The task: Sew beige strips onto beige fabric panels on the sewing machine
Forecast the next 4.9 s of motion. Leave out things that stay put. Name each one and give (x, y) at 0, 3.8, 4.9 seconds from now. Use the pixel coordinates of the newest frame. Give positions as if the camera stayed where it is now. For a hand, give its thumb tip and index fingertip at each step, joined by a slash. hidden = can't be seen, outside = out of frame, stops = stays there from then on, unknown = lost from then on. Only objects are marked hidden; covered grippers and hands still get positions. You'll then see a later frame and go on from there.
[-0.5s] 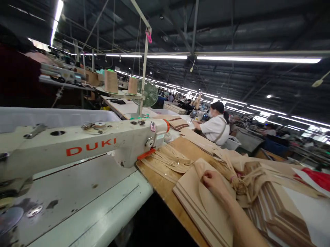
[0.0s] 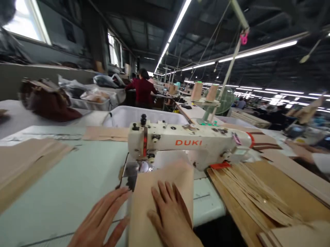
plain beige fabric panel: (161, 202) (177, 186) (189, 199)
beige zipper strip: hidden (138, 202) (146, 206)
beige fabric panel with slot: hidden outside (106, 214)
left hand: (124, 222)/(127, 195) outside (136, 204)/(143, 185)
right hand: (150, 210)/(150, 187) (144, 188)/(136, 181) (142, 206)/(132, 188)

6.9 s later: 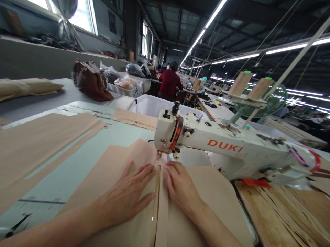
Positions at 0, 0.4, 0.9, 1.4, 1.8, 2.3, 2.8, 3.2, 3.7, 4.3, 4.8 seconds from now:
plain beige fabric panel: (205, 204) (204, 191) (203, 186) (204, 203) (214, 223) (206, 217) (204, 215) (208, 214) (209, 211) (209, 209) (207, 199)
beige zipper strip: (156, 202) (158, 191) (159, 189) (160, 199) (161, 208) (156, 209) (158, 211) (159, 193) (159, 207) (159, 200) (159, 183)
beige fabric panel with slot: (118, 192) (123, 178) (125, 176) (117, 200) (109, 233) (104, 229) (98, 229) (99, 227) (111, 228) (115, 218) (122, 189)
left hand: (150, 194)/(159, 174) (154, 185)/(162, 165) (153, 184)/(162, 163) outside/(153, 208) outside outside/(140, 225) outside/(147, 230) outside outside outside unknown
right hand: (171, 175)/(164, 168) (167, 173)/(160, 162) (167, 171)/(161, 160) (176, 233)/(171, 243) outside (162, 241)/(156, 242) outside outside outside (173, 236)/(161, 217) (161, 215)/(154, 206)

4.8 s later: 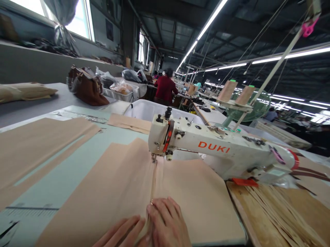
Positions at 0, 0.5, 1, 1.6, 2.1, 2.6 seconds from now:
plain beige fabric panel: (199, 198) (194, 182) (194, 174) (195, 172) (195, 171) (192, 164)
beige zipper strip: (153, 185) (154, 173) (154, 167) (154, 169) (154, 168) hidden
beige fabric panel with slot: (116, 192) (117, 177) (121, 166) (119, 166) (122, 163) (129, 153)
right hand: (155, 216)/(148, 208) (158, 198)/(149, 188) (161, 180)/(150, 172) (159, 163)/(157, 163) (161, 172)/(154, 170) (163, 169)/(155, 165)

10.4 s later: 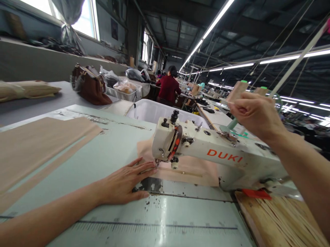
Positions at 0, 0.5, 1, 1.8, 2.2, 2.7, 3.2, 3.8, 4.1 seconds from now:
beige zipper strip: (185, 173) (183, 173) (183, 172) (189, 171) (192, 173) (178, 188) (160, 210) (158, 216) (157, 216)
beige fabric panel with slot: (178, 169) (177, 170) (178, 169) (179, 167) (181, 168) (179, 168) (191, 224) (192, 242) (191, 232)

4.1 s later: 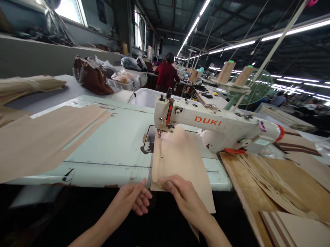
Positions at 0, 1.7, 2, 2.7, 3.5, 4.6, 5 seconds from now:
beige zipper strip: (160, 156) (159, 157) (159, 151) (159, 151) (159, 152) (160, 145) (160, 140)
beige fabric panel with slot: (181, 163) (177, 154) (177, 153) (178, 151) (177, 150) (179, 149) (178, 143)
left hand: (147, 178)/(150, 197) (153, 165)/(160, 146) (154, 158)/(162, 142) (153, 149)/(162, 141) (148, 166)/(159, 155) (149, 164)/(161, 156) (153, 156)/(162, 148)

